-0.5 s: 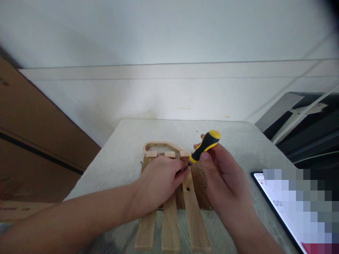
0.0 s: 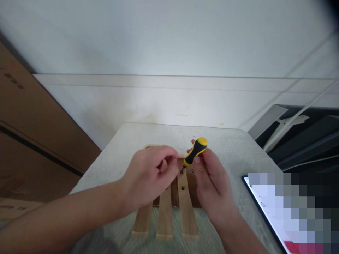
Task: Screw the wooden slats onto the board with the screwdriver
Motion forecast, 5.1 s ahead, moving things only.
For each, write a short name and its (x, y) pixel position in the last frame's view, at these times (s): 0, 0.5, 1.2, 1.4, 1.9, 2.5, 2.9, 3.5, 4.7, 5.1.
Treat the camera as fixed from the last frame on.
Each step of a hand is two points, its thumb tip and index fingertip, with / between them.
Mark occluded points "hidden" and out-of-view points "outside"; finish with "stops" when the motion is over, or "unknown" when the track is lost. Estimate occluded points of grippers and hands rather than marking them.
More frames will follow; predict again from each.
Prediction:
left hand: (176, 162)/(180, 160) (192, 151)/(208, 140) (191, 151)/(200, 141) (192, 152)/(199, 141) (192, 154)/(199, 142) (193, 156)/(201, 145) (194, 154)/(197, 142) (194, 149)/(195, 138) (200, 157)/(198, 146) (204, 161)/(200, 147)
right hand: (195, 159)/(187, 159) (192, 160)/(181, 154) (187, 162)/(180, 154) (187, 162)/(180, 152) (187, 163)/(180, 157) (187, 163)/(180, 156) (189, 163)/(180, 153) (189, 162)/(180, 152) (188, 163)/(180, 154) (187, 163)/(182, 158)

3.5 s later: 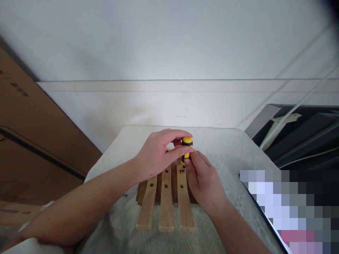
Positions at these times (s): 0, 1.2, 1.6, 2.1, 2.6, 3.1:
left hand: (191, 149)/(192, 139) (196, 155)/(195, 145) (200, 159)/(196, 146) (197, 155)/(187, 142) (195, 155)/(197, 146) (195, 156)/(197, 147)
right hand: (187, 161)/(179, 151) (186, 162)/(178, 154) (185, 162)/(180, 157) (182, 162)/(181, 156) (185, 163)/(181, 157) (184, 161)/(181, 161)

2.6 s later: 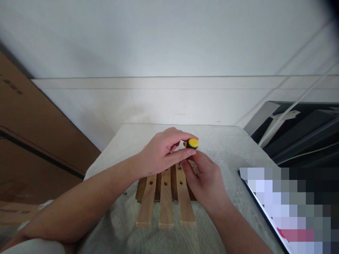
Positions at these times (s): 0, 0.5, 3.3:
yellow and black screwdriver: (191, 146) (191, 146) (184, 163)
left hand: (194, 152)/(197, 144) (195, 153)/(196, 144) (190, 218)/(175, 199)
right hand: (185, 160)/(180, 154) (184, 159)/(180, 158) (183, 168)/(176, 161)

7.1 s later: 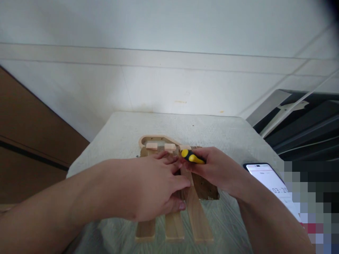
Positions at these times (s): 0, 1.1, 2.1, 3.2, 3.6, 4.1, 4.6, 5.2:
yellow and black screwdriver: (192, 157) (217, 143) (203, 148) (194, 141) (168, 146) (168, 145) (185, 141) (192, 137)
right hand: (185, 166)/(179, 167) (209, 145)/(197, 140) (192, 152)/(190, 157) (185, 151)/(186, 148) (185, 158)/(180, 138) (177, 160)/(169, 144) (179, 153)/(182, 147) (186, 153)/(183, 148)

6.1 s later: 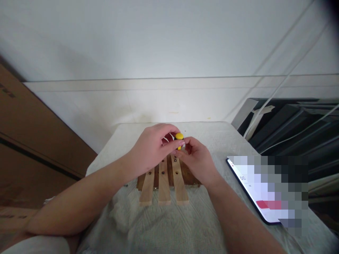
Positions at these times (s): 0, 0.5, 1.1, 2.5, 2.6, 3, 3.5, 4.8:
left hand: (182, 142)/(181, 137) (182, 141)/(181, 137) (180, 138)/(184, 131) (184, 145)/(187, 139) (181, 143)/(188, 136) (181, 142)/(185, 136) stops
right hand: (175, 150)/(176, 146) (175, 150)/(176, 146) (177, 150)/(176, 145) (177, 153)/(176, 153) (178, 152)/(175, 153) (176, 151)/(175, 148) (177, 151)/(179, 150) (178, 150)/(178, 144)

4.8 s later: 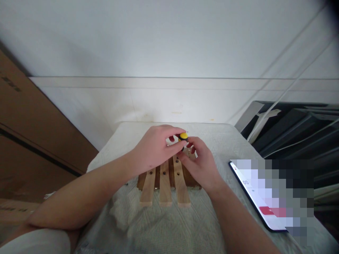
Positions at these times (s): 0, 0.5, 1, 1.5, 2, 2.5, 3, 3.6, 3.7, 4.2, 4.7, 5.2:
yellow and black screwdriver: (183, 138) (183, 139) (182, 139) (181, 141) (180, 141) (184, 142) (179, 145) (183, 143) (182, 142) (178, 143) (172, 146) (171, 147)
left hand: (183, 142)/(187, 137) (184, 142)/(185, 138) (186, 143)/(183, 138) (184, 141)/(183, 136) (184, 144)/(183, 141) (185, 146)/(181, 142) (178, 144)/(185, 140) (186, 146)/(185, 142) (186, 146)/(185, 142) (180, 147)/(180, 145) (176, 151)/(180, 149) (177, 152)/(168, 154)
right hand: (180, 150)/(180, 144) (180, 151)/(180, 145) (179, 151)/(179, 152) (178, 151)/(179, 148) (178, 152)/(179, 148) (177, 152)/(179, 153) (179, 151)/(178, 149) (176, 154)/(178, 160) (176, 154)/(178, 161) (174, 156)/(173, 159) (171, 158)/(166, 156) (170, 160)/(166, 155)

